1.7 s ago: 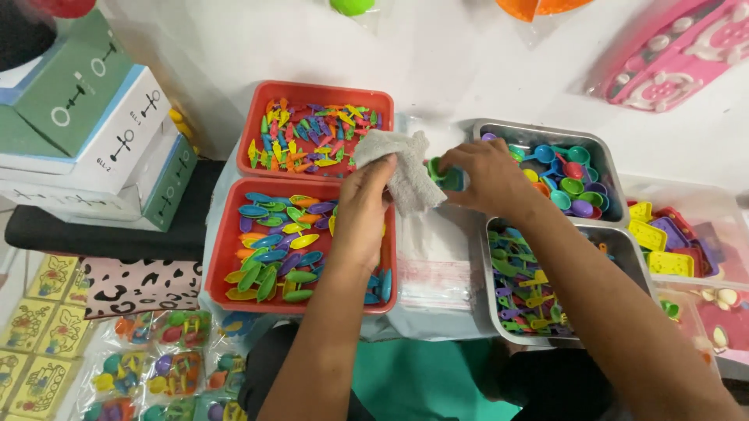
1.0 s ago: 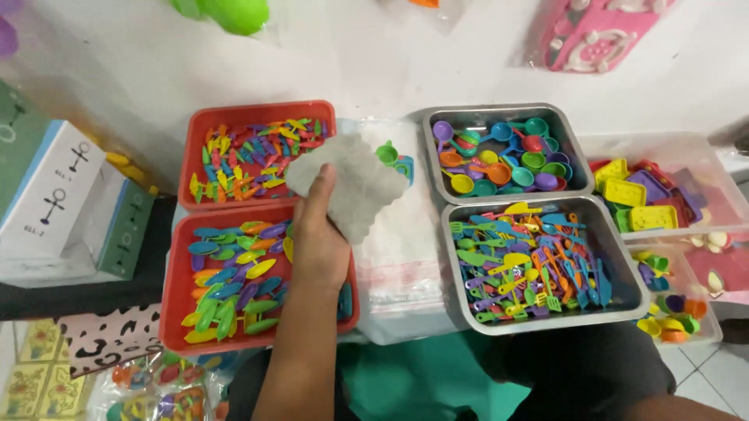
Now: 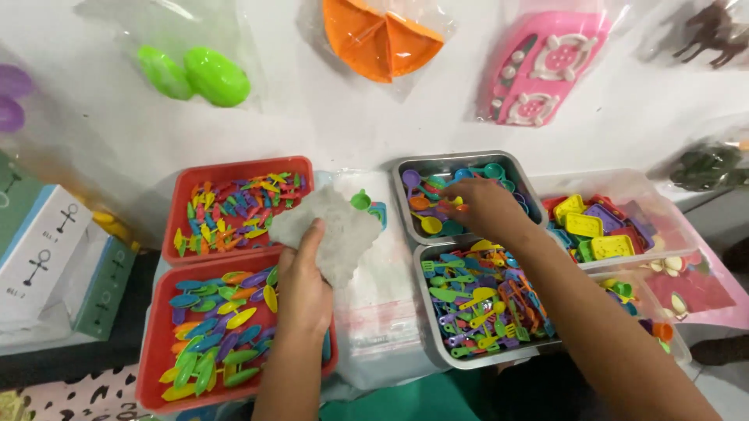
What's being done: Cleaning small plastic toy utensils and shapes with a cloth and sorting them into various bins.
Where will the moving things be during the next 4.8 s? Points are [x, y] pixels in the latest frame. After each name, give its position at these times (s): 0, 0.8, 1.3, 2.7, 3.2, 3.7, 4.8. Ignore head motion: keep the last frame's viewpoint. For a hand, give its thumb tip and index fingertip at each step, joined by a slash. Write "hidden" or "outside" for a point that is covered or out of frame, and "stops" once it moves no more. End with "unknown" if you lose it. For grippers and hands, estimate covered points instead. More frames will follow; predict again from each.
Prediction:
grey cloth with purple edge: [331, 232] [351, 230] [383, 249] [413, 247] [407, 261] [430, 278] [401, 254]
small orange toy pan: [453, 206] [472, 202] [402, 228] hidden hidden hidden [407, 247]
left hand: [322, 206]/[317, 223] [350, 227]/[345, 234] [357, 225]/[390, 223] [403, 254]/[386, 228] [400, 272]/[404, 241] [409, 270]/[411, 255] [379, 258]/[398, 231]
right hand: [451, 213]/[443, 197] [468, 197]/[455, 159] [428, 251]/[424, 252] [425, 276]/[415, 252] [433, 271]/[424, 264] [447, 272]/[437, 275] [426, 253]/[414, 251]

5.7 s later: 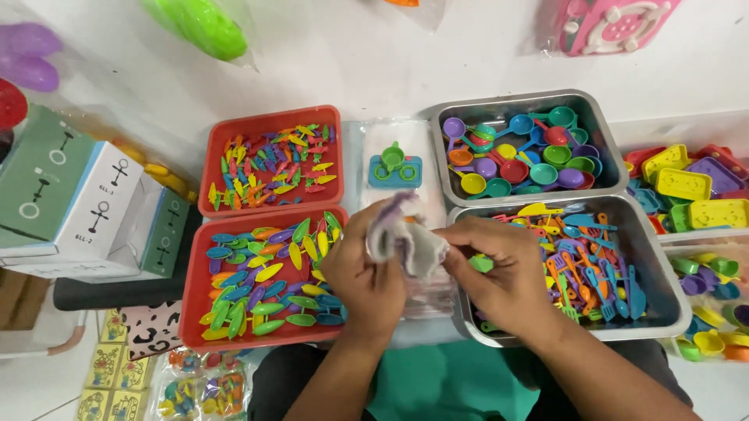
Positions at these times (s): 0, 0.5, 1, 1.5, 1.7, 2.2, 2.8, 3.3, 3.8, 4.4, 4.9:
grey cloth with purple edge: [405, 239] [426, 209] [428, 208] [373, 180] [447, 225] [498, 205] [484, 217] [497, 228] [471, 213] [454, 260] [467, 206]
small orange toy pan: [411, 219] [431, 193] [497, 185] [427, 224] [414, 194] [414, 193] [402, 194] stops
left hand: [393, 226]/[402, 208] [413, 209]/[429, 228] [414, 222]/[400, 233] [372, 202]/[371, 229] [430, 246]/[411, 262] [428, 217]/[430, 199] [398, 220]/[408, 224] [422, 251]/[427, 260] [401, 199]/[477, 193] outside/[509, 328] [434, 221]/[447, 184]
right hand: [436, 246]/[428, 249] [455, 227]/[451, 233] [496, 188]/[491, 181] [445, 231]/[437, 211] [454, 243]/[447, 167] [497, 193]/[505, 177] [481, 213]/[484, 191] [485, 218]/[489, 197] [495, 214]/[465, 178] [479, 275]/[445, 242] [471, 255]/[472, 153]

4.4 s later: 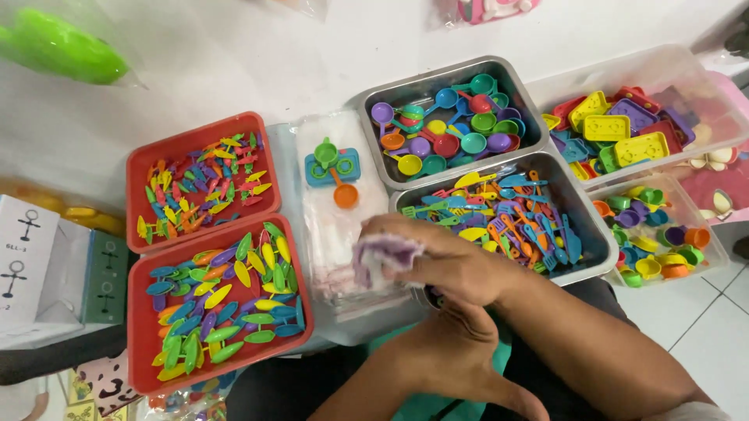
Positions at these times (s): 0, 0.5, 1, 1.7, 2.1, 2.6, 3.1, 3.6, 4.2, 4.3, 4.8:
grey cloth with purple edge: [384, 257] [389, 201] [348, 202] [370, 214] [326, 205] [324, 220] [351, 226] [375, 230] [377, 214] [381, 227] [380, 241]
blue toy knife, spoon and fork set: [518, 184] [518, 184] [521, 184] [526, 184] [514, 153] [364, 197] [380, 194] [400, 197] [415, 222] [414, 230] [414, 237]
left hand: [524, 410]/[459, 310] [354, 223]/[371, 182] [347, 198]/[328, 192] [379, 216]/[369, 200] [318, 200]/[324, 196] [353, 215]/[343, 206] [351, 216]/[357, 206] [371, 229]/[381, 231] [357, 230]/[357, 247] [356, 241]/[364, 243] [382, 234]/[377, 258]
right hand: [409, 267]/[373, 241] [402, 248]/[383, 149] [448, 176]/[444, 144] [542, 184]/[543, 182] [532, 162]/[536, 149] [379, 213]/[377, 177] [407, 187]/[406, 171] [410, 178]/[409, 162] [407, 209]/[414, 181] [407, 214]/[413, 187] [401, 211]/[400, 196]

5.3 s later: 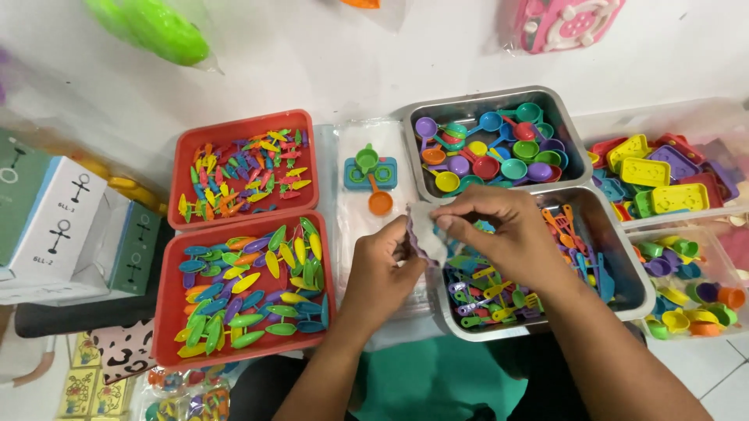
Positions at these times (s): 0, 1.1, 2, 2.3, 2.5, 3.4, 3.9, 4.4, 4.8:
grey cloth with purple edge: [425, 234] [416, 234] [398, 218] [416, 228] [411, 228] [408, 240] [406, 244] [394, 221] [402, 241]
blue toy knife, spoon and fork set: [452, 239] [443, 250] [470, 185] [430, 216] [435, 215] [426, 239] [435, 238] [456, 189] [438, 210]
left hand: [435, 241]/[424, 261] [427, 230]/[421, 231] [366, 200]/[392, 220] [426, 218]/[418, 230] [426, 224]/[416, 237] [405, 237]/[398, 264] [415, 238]/[404, 256] [383, 211]/[392, 228] [416, 224]/[409, 231]
right hand: [441, 220]/[435, 214] [450, 237]/[445, 212] [488, 187]/[493, 169] [447, 225]/[453, 208] [451, 223]/[455, 211] [441, 239]/[440, 229] [440, 241]/[439, 232] [471, 204]/[478, 193] [445, 242]/[444, 231]

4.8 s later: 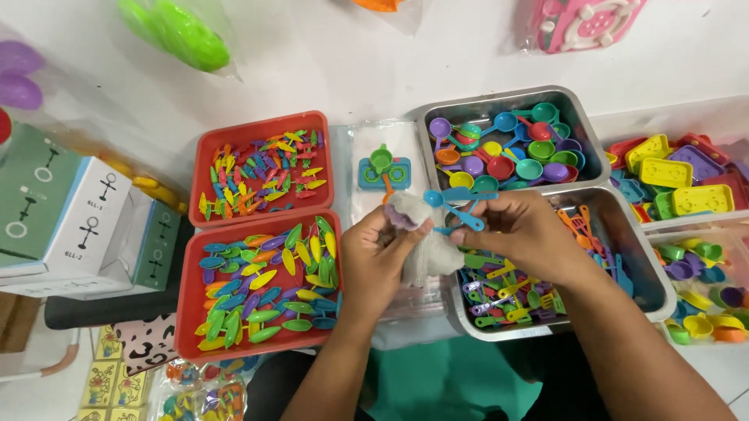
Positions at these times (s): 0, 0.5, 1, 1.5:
blue toy knife, spoon and fork set: [455, 209] [460, 195] [448, 219] [467, 234]
left hand: [434, 223]/[426, 229] [441, 224]/[443, 220] [433, 231]/[423, 243] [431, 238]/[428, 242]
right hand: [462, 241]/[461, 230] [453, 226]/[463, 218] [457, 224]/[448, 214] [466, 216]/[464, 204]

